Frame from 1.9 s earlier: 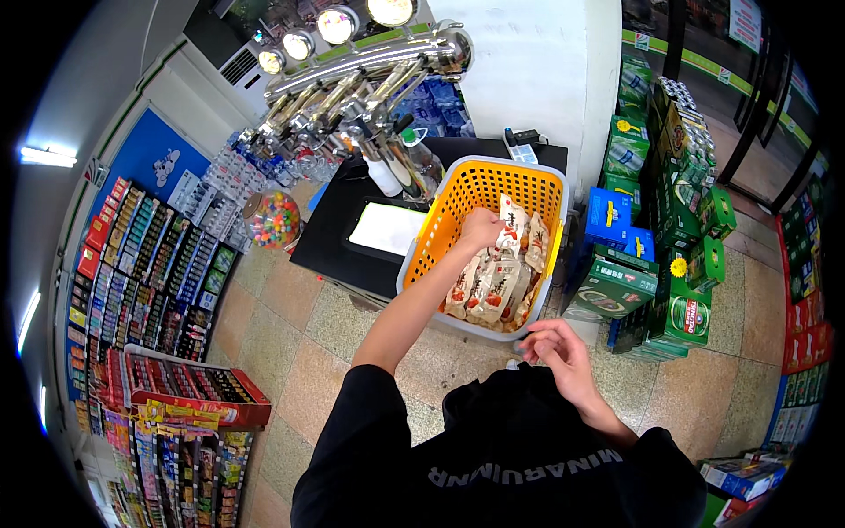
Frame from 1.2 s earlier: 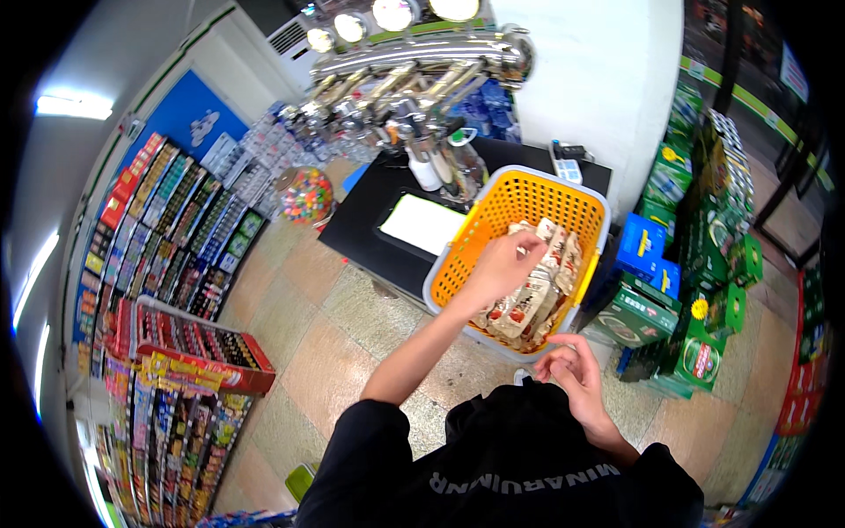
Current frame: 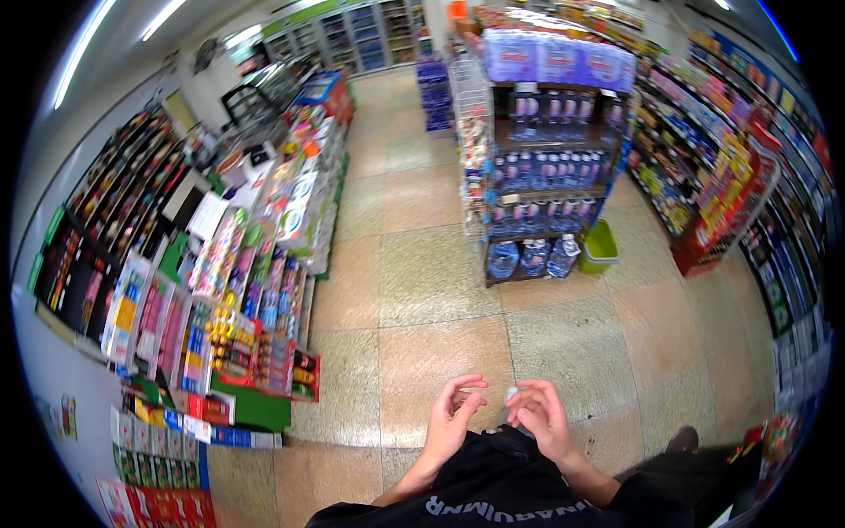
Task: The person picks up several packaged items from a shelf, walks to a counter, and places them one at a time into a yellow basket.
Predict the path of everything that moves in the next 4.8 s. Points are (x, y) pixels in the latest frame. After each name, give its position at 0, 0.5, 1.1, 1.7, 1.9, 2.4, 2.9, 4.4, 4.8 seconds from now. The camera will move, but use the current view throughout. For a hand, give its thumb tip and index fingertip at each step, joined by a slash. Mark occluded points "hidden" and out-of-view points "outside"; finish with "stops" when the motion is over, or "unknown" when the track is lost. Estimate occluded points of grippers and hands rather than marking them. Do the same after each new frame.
white snack packet with red and black print: hidden hidden hidden hidden hidden (469, 125) (481, 128) (397, 123) (402, 123)
left hand: (479, 396)/(479, 378) (447, 304)/(444, 291) (408, 236)/(409, 231) (346, 178)/(350, 176) (351, 169)/(357, 167) (374, 135)/(382, 136) (380, 117)/(387, 120) (396, 135)/(400, 142) (402, 133)/(408, 138)
right hand: (520, 413)/(522, 385) (478, 302)/(474, 284) (433, 224)/(431, 215) (372, 165)/(375, 161) (385, 159)/(392, 155) (449, 143)/(457, 140) (476, 139)/(486, 138) (385, 138)/(393, 134) (393, 141)/(398, 138)

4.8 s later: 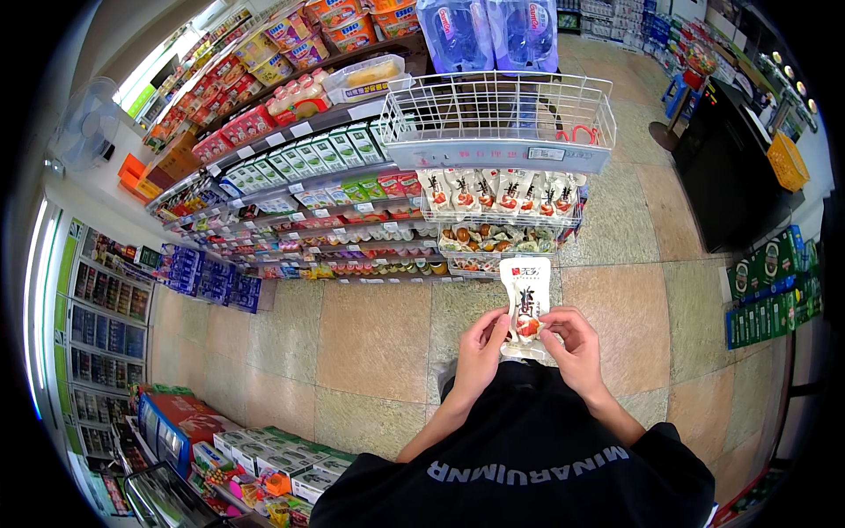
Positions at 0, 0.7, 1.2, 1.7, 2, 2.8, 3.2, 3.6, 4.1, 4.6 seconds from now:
white snack packet with red and black print: (527, 305) (527, 302) (536, 298) (540, 299) (541, 296) (542, 299) (544, 301) (541, 305) (542, 320) (563, 323)
left hand: (505, 318)/(511, 308) (521, 320)/(526, 308) (520, 319)/(518, 308) (521, 321)/(523, 312) (520, 317)/(521, 308) (522, 319)/(526, 310) (523, 320)/(527, 311) (525, 325)/(526, 309) (534, 328)/(532, 314) (546, 328)/(546, 327)
right hand: (544, 335)/(543, 321) (537, 327)/(534, 306) (551, 321)/(551, 301) (555, 323)/(555, 302) (552, 322)/(558, 295) unknown

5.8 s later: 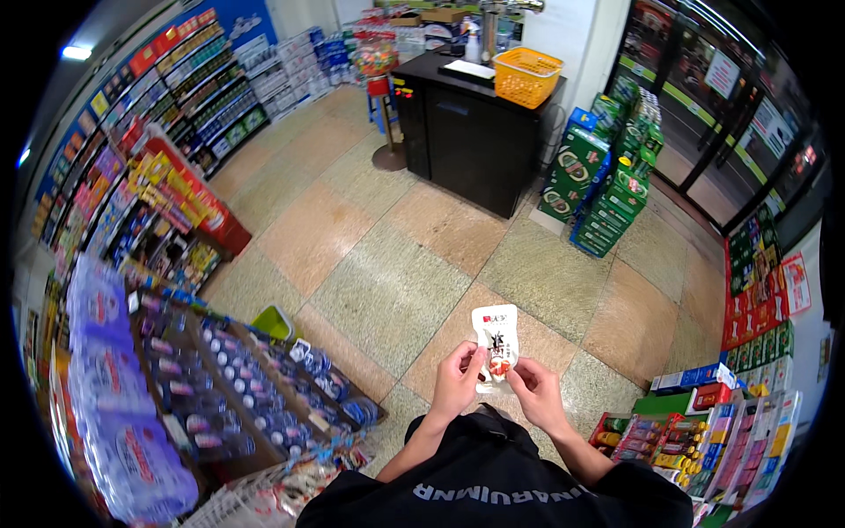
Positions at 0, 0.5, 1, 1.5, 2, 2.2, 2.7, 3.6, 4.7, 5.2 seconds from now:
white snack packet with red and black print: (496, 348) (536, 241) (517, 148) (532, 76) (533, 92) (524, 75) hidden hidden hidden hidden
left hand: (483, 351)/(487, 356) (527, 257)/(526, 258) (513, 166)/(512, 167) (506, 94)/(509, 96) (509, 92)/(513, 97) (506, 88)/(510, 92) (493, 118)/(493, 120) (563, 336)/(550, 339) outside outside
right hand: (509, 374)/(507, 366) (540, 268)/(539, 263) (521, 171)/(525, 165) (532, 88)/(537, 88) (519, 99)/(527, 102) (525, 84)/(527, 84) (515, 114)/(508, 115) (552, 287)/(531, 293) (401, 509)/(388, 511) (326, 499)/(312, 486)

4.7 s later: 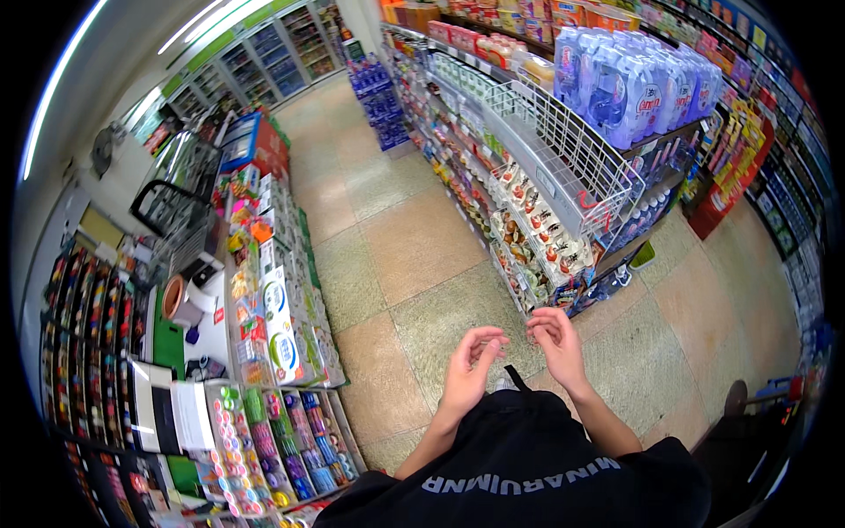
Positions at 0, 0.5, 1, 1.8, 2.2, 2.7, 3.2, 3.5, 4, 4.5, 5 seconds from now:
white snack packet with red and black print: hidden (555, 235) (555, 228) (515, 222) (452, 246) (454, 241) (450, 244) (453, 252) (456, 244) stops
left hand: (497, 342)/(501, 332) (479, 278)/(488, 277) (437, 258)/(447, 259) (437, 242)/(449, 239) (444, 246)/(455, 251) (443, 243)/(455, 248) (439, 253)/(461, 261) (445, 258)/(458, 262) (439, 248)/(451, 249) stops
right hand: (537, 328)/(536, 314) (537, 257)/(549, 249) (549, 243)/(565, 235) (517, 245)/(527, 235) (451, 269)/(470, 256) (446, 263)/(470, 251) (441, 263)/(464, 250) (450, 271)/(467, 261) (457, 270)/(474, 262) (449, 264)/(475, 255) (448, 267)/(470, 258)

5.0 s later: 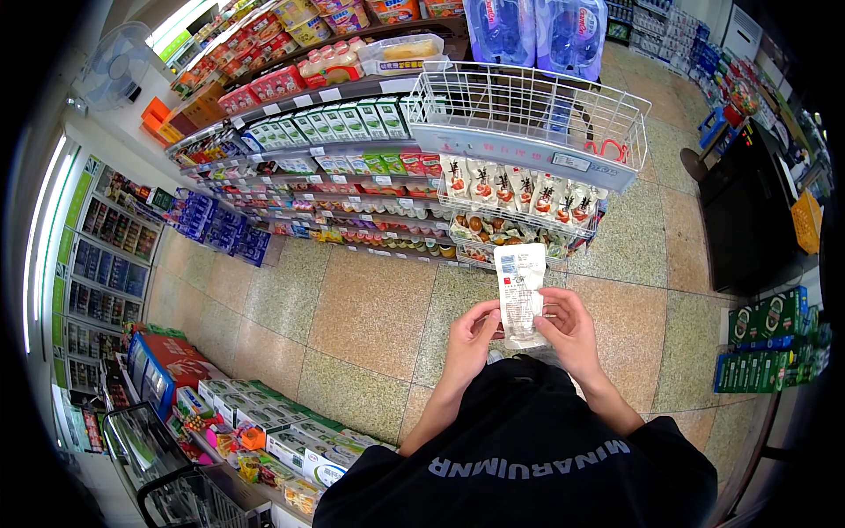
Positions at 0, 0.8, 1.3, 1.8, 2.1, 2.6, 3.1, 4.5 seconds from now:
white snack packet with red and black print: (523, 296) (523, 297) (527, 313) (586, 293) (653, 291) (724, 317) (761, 275) (808, 218)
left hand: (498, 312)/(505, 303) (498, 314)/(505, 306) (522, 325)/(526, 317) (574, 309)/(575, 306) (639, 298)/(638, 298) (717, 314)/(713, 317) (754, 271)/(752, 272) (806, 212)/(805, 213)
right hand: (536, 321)/(542, 293) (537, 324)/(545, 294) (538, 331)/(532, 309) (600, 313)/(591, 307) (660, 312)/(655, 305) (723, 334)/(720, 329) (761, 286)/(762, 283) (804, 240)/(804, 241)

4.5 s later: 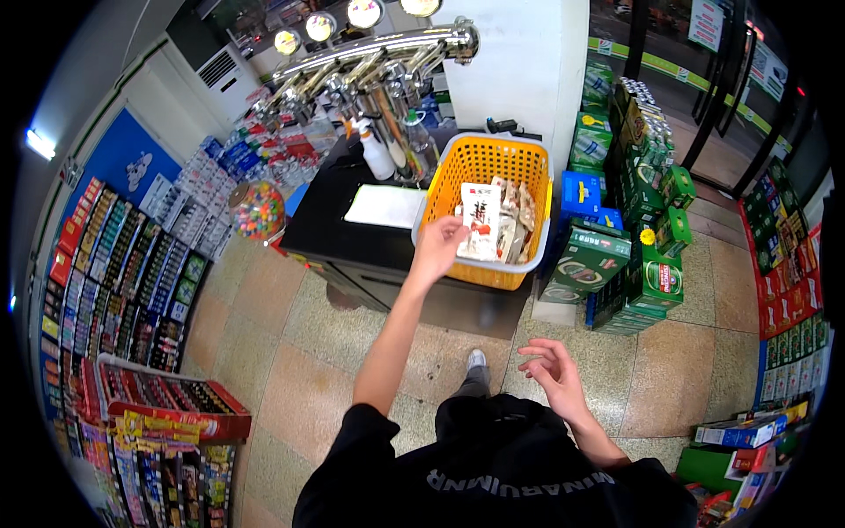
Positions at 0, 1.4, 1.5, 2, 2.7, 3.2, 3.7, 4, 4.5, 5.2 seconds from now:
left hand: (466, 229)/(465, 225) (530, 387)/(514, 380) (531, 404)/(513, 397) outside unknown
right hand: (533, 365)/(534, 342) (564, 355)/(542, 340) (562, 378)/(536, 366) (563, 523)/(536, 526) unknown

